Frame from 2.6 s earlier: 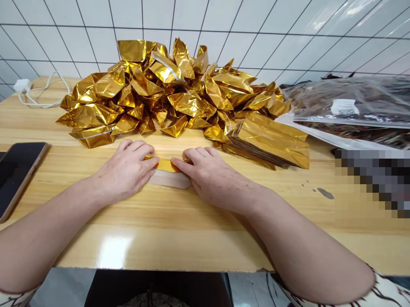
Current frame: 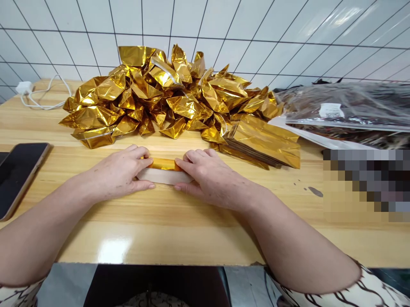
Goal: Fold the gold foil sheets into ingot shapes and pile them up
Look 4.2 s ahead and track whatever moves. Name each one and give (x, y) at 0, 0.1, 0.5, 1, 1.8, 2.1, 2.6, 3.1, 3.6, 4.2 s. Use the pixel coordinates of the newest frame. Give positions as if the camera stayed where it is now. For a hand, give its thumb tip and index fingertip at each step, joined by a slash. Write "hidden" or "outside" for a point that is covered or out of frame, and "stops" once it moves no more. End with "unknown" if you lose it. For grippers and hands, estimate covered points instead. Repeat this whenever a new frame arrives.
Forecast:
gold foil sheet with pale backing: (164, 170) (164, 170) (164, 170) (164, 171) (155, 175) (167, 161) (167, 161) (169, 160) (168, 160) (170, 157)
left hand: (154, 181)/(149, 171) (150, 183)/(145, 172) (147, 180)/(143, 173) (146, 172)/(146, 169) (156, 173)/(161, 160) (159, 181)/(166, 169) (155, 178)/(155, 179) (153, 174)/(152, 180) (153, 167)/(155, 173) (152, 160)/(146, 167)
right hand: (173, 183)/(176, 171) (176, 186)/(179, 172) (180, 183)/(181, 173) (175, 188)/(182, 180) (168, 187)/(152, 178) (166, 181)/(164, 168) (168, 178)/(166, 168) (163, 183)/(157, 170) (166, 183)/(167, 179) (165, 186)/(159, 171)

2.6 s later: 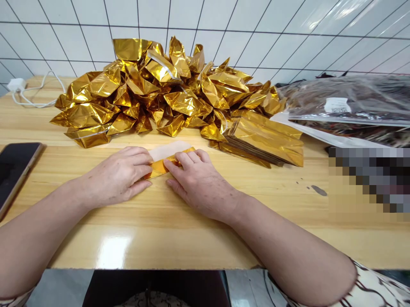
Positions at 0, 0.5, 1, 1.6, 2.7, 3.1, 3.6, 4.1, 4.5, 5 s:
left hand: (152, 178)/(152, 178) (149, 173)/(150, 180) (149, 166)/(152, 172) (149, 159)/(143, 166) (145, 165)/(151, 170) (154, 168)/(151, 168) (148, 167)/(147, 167) (147, 166)/(143, 166) (146, 167)/(144, 170) (159, 185)/(158, 175)
right hand: (165, 177)/(164, 167) (160, 182)/(155, 169) (163, 182)/(165, 178) (163, 185)/(157, 170) (164, 191)/(158, 176) (159, 195)/(156, 179) (187, 157)/(184, 161) (183, 185)/(172, 166) (187, 180)/(178, 184) (181, 171)/(177, 178)

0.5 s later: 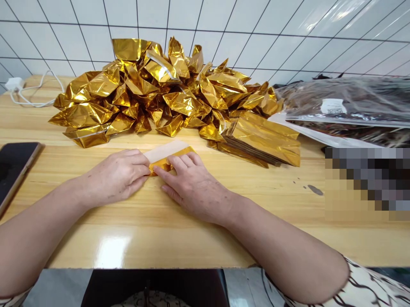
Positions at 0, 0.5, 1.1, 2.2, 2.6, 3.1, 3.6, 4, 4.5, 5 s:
left hand: (148, 173)/(149, 180) (148, 166)/(151, 172) (148, 159)/(142, 166) (144, 165)/(150, 170) (153, 168)/(150, 168) (147, 167)/(146, 167) (146, 166)/(142, 166) (145, 167)/(143, 170) (158, 185)/(157, 175) (164, 203)/(171, 175)
right hand: (159, 182)/(154, 169) (162, 182)/(164, 178) (162, 185)/(156, 170) (163, 191)/(157, 176) (158, 195)/(155, 179) (186, 157)/(183, 161) (182, 184)/(171, 165) (186, 179)/(177, 184) (180, 171)/(176, 178) (177, 164)/(180, 169)

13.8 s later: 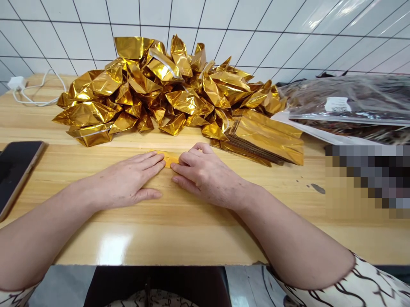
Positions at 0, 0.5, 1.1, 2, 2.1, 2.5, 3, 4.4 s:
gold foil sheet with pale backing: (165, 159) (159, 151) (160, 152) (161, 151) (160, 151) (160, 152) (162, 148) (163, 145)
left hand: (161, 193)/(165, 164) (166, 197)/(166, 152) (154, 177)/(151, 151) (150, 173)/(152, 154) (145, 169)/(148, 155) (144, 158)/(143, 161) (157, 165)/(152, 158) (153, 151)/(158, 149)
right hand: (172, 175)/(173, 173) (155, 186)/(155, 149) (168, 172)/(166, 152) (173, 166)/(167, 161) (174, 165)/(170, 162) (180, 162)/(175, 165) (172, 159)/(167, 153) (171, 153)/(163, 148)

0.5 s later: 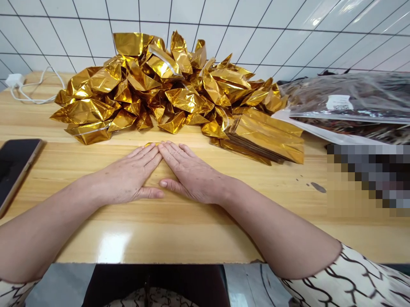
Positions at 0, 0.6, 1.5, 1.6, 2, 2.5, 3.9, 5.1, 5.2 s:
gold foil sheet with pale backing: (159, 149) (159, 150) (161, 150) (159, 150) (160, 150) (161, 146) (162, 143) (163, 136) (163, 135)
left hand: (165, 195)/(166, 150) (153, 175)/(151, 149) (149, 171)/(152, 152) (145, 167)/(147, 153) (143, 156)/(143, 159) (156, 163)/(152, 156) (152, 150)/(158, 147) (158, 144)/(163, 143) (158, 144)/(163, 140)
right hand: (154, 184)/(154, 147) (168, 170)/(165, 150) (173, 165)/(167, 159) (174, 163)/(169, 160) (180, 160)/(174, 163) (171, 157)/(167, 151) (171, 151)/(162, 146) (164, 135)/(161, 120) (165, 130)/(165, 114)

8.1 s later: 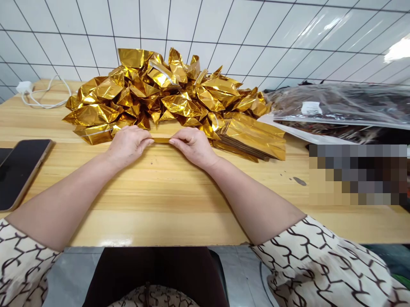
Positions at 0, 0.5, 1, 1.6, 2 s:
left hand: (151, 140)/(151, 144) (144, 134)/(146, 140) (145, 134)/(149, 130) (146, 135)/(149, 132) (147, 131)/(148, 135)
right hand: (165, 139)/(165, 145) (173, 135)/(171, 142) (175, 134)/(170, 134) stops

